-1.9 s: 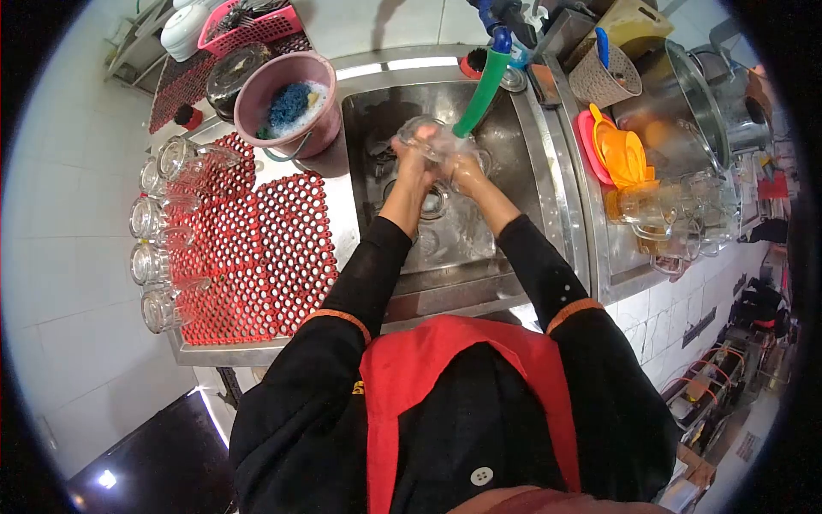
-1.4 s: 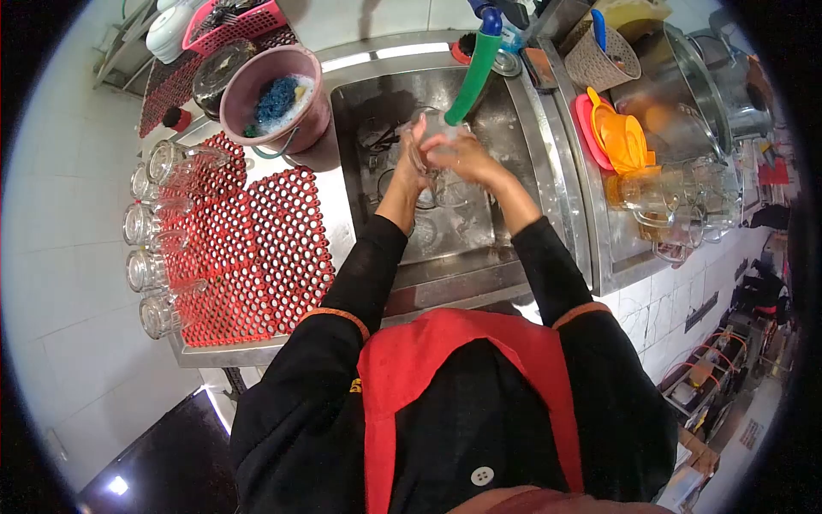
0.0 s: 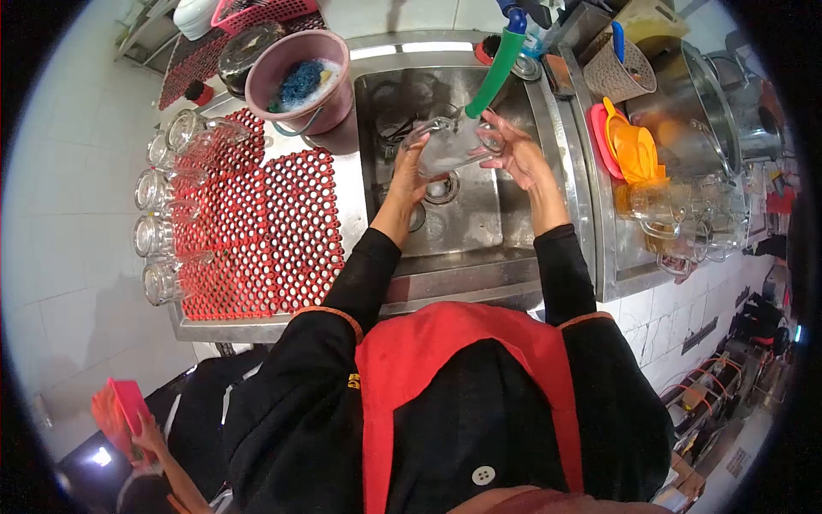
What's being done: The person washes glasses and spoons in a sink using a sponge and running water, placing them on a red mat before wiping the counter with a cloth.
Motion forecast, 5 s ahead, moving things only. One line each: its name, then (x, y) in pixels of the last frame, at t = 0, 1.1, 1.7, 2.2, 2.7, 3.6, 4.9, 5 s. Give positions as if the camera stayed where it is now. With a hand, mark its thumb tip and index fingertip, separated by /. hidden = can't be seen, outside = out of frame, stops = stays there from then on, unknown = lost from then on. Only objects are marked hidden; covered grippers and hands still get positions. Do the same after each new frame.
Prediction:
clear glass mug: (452, 145) (195, 169) (195, 176) stops
clear glass mug: hidden (452, 125) (461, 141) (434, 169) (467, 140) (445, 128) (448, 141) (437, 152)
left hand: (422, 136)/(432, 133) (203, 164)/(166, 150) (298, 153)/(255, 110) (430, 189)/(403, 156) (433, 146)/(455, 147) (446, 116)/(445, 115) (429, 143)/(412, 140) (423, 153)/(393, 142)
right hand: (502, 120)/(483, 117) (454, 142)/(448, 130) (462, 171)/(468, 168) (470, 148)/(459, 156) (457, 146)/(460, 134) (446, 122)/(441, 119) (481, 128)/(468, 131) (464, 145)/(449, 146)

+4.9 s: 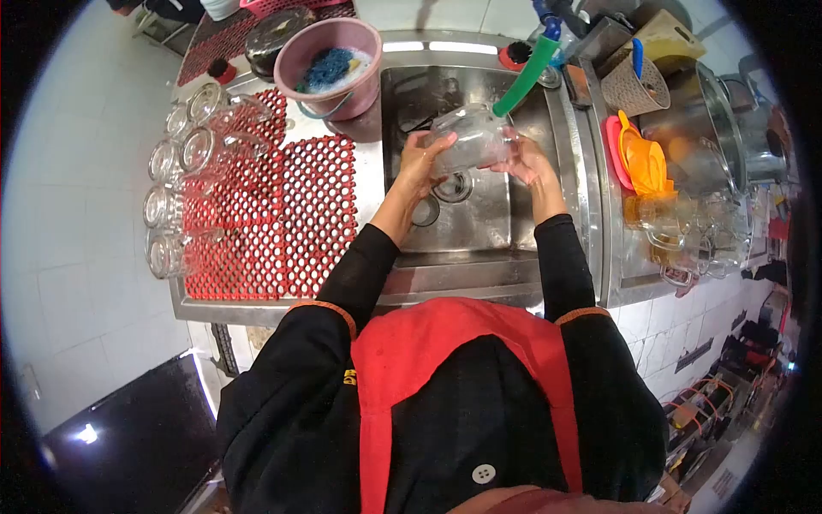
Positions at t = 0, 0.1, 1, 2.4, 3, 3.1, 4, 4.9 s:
clear glass mug: (469, 139) (457, 149) (208, 204) stops
clear glass mug: (424, 211) (424, 211) (433, 232) (479, 125) (472, 138) (470, 150) (478, 148) (390, 141)
left hand: (454, 138)/(435, 134) (447, 147)/(417, 135) (218, 204)/(182, 186) (469, 107)/(469, 109) (455, 109)/(496, 120) (462, 110)/(500, 123) (453, 131)/(468, 135) (401, 148)/(364, 100)
right hand: (502, 129)/(489, 131) (485, 143)/(470, 144) (428, 218)/(434, 220) (469, 124)/(469, 119) (473, 148)/(466, 126) (481, 126)/(475, 110) (517, 120)/(503, 119) (437, 191)/(425, 178)

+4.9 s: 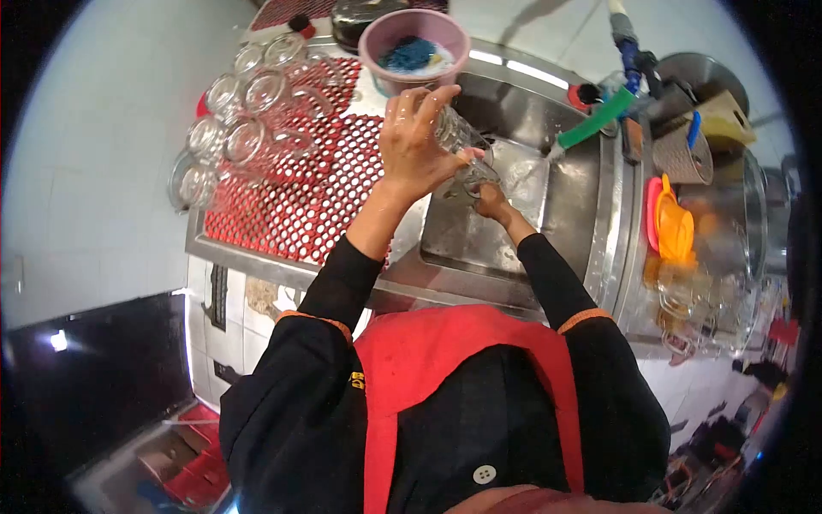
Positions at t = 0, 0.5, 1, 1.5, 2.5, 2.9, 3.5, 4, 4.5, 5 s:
clear glass mug: (460, 139) (264, 197) (249, 200) stops
clear glass mug: (473, 184) (483, 204) (497, 212) (538, 174) (521, 146) (538, 166) (541, 172) (527, 157) (471, 136) (338, 122)
left hand: (473, 148)/(456, 92) (280, 193)/(237, 160) (307, 180)/(268, 123) (528, 133)/(546, 150) (522, 123)/(537, 133) (531, 129)/(558, 139) (530, 149)/(552, 171) (518, 149)/(505, 130) (480, 138)/(460, 79) (362, 124)/(333, 73)
right hand: (478, 201)/(469, 186) (489, 190)/(490, 191) (522, 179)/(523, 187) (531, 184)/(542, 180) (548, 163)/(549, 159) (567, 149)/(563, 137) (572, 150)/(565, 155) (570, 157)/(556, 152) (516, 161)/(512, 156) (472, 143)/(470, 133)

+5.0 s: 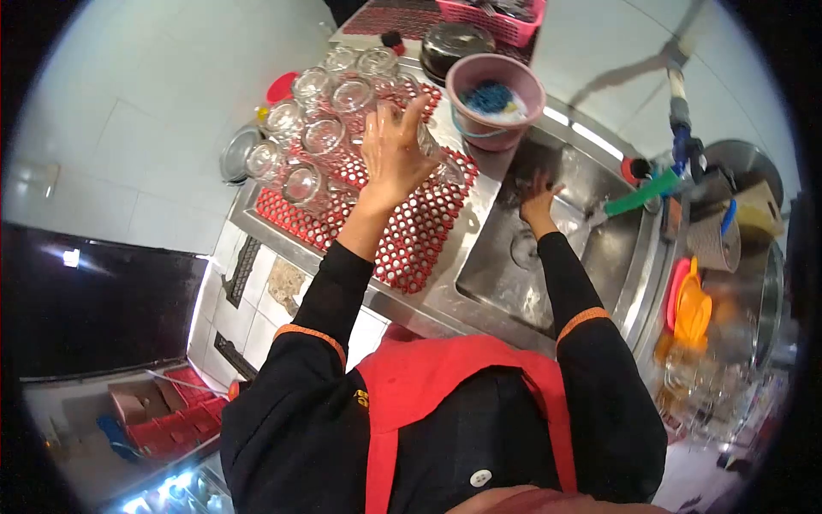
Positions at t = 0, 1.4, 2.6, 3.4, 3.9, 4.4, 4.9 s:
clear glass mug: (417, 144) (402, 132) stops
bunch of metal utensils: (530, 189) (563, 249) (560, 241) hidden hidden hidden hidden
left hand: (439, 152)/(427, 99) (594, 233)/(596, 243) (580, 228)/(586, 232) (580, 248)/(572, 242) (604, 240)/(597, 243) (677, 421)/(685, 385) (692, 406)/(687, 401)
right hand: (525, 193)/(526, 184) (599, 226)/(612, 221) (582, 212)/(588, 206) (785, 264)/(789, 266) (757, 299)/(761, 302) (678, 418)/(670, 424) (675, 430)/(662, 438)

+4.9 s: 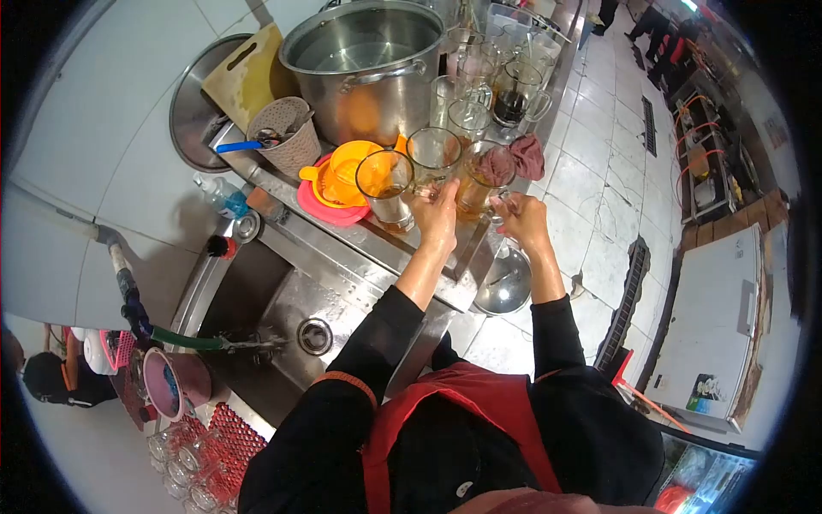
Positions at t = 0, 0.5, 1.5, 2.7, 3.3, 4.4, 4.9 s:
pair of glass mugs with tea residue: (411, 177) (362, 250) (286, 303) (272, 298) stops
glass mug with amber residue: (482, 180) (460, 201) (315, 304) (297, 290) stops
glass mug with brown residue: (467, 123) (467, 123) (467, 123) (467, 123) (467, 123) (465, 147) (442, 193)
pair of clear glass mugs: (452, 98) (452, 98) (452, 98) (452, 98) (452, 98) (452, 98) (455, 131)
black faucet valve handle: (135, 321) (135, 321) (135, 321) (135, 321) (135, 321) (138, 287) (139, 295)
left hand: (455, 179)/(447, 189) (362, 309)/(349, 310) (280, 308)/(284, 308) (274, 320)/(278, 322) (190, 352)/(173, 335) (151, 277)/(141, 271) (173, 324)/(140, 332)
right hand: (491, 199)/(504, 216) (475, 225)/(488, 234) (310, 317)/(322, 318) (312, 320)/(316, 318) (453, 196)/(464, 212) (480, 117)/(473, 110) (460, 172)/(456, 155)

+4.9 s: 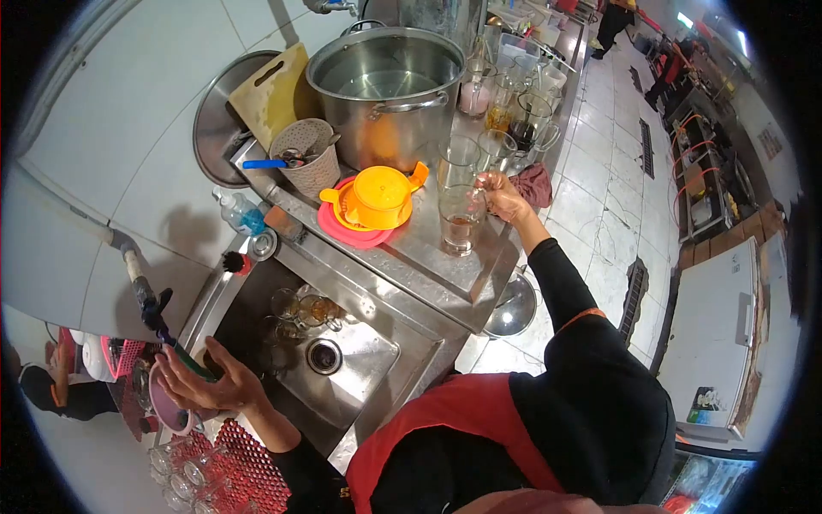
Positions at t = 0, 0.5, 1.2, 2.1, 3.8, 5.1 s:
glass mug with brown residue: (460, 220) (394, 283) (303, 409) (317, 390) hidden (250, 416)
pair of clear glass mugs: (473, 161) (429, 188) (287, 361) (327, 348) (355, 341) hidden
glass mug with dark residue: (528, 123) (528, 123) (528, 123) (528, 123) (529, 126) (337, 352)
left hand: (203, 337)/(167, 343) (362, 388)/(340, 347) (289, 421)/(295, 405) (309, 398)/(306, 392) (357, 363)/(343, 351) (259, 445)/(254, 438)
right hand: (478, 200)/(475, 184) (422, 254)/(429, 245) (308, 395)/(303, 386) (332, 369)/(333, 360) (494, 150)/(500, 137) (313, 386)/(326, 382)

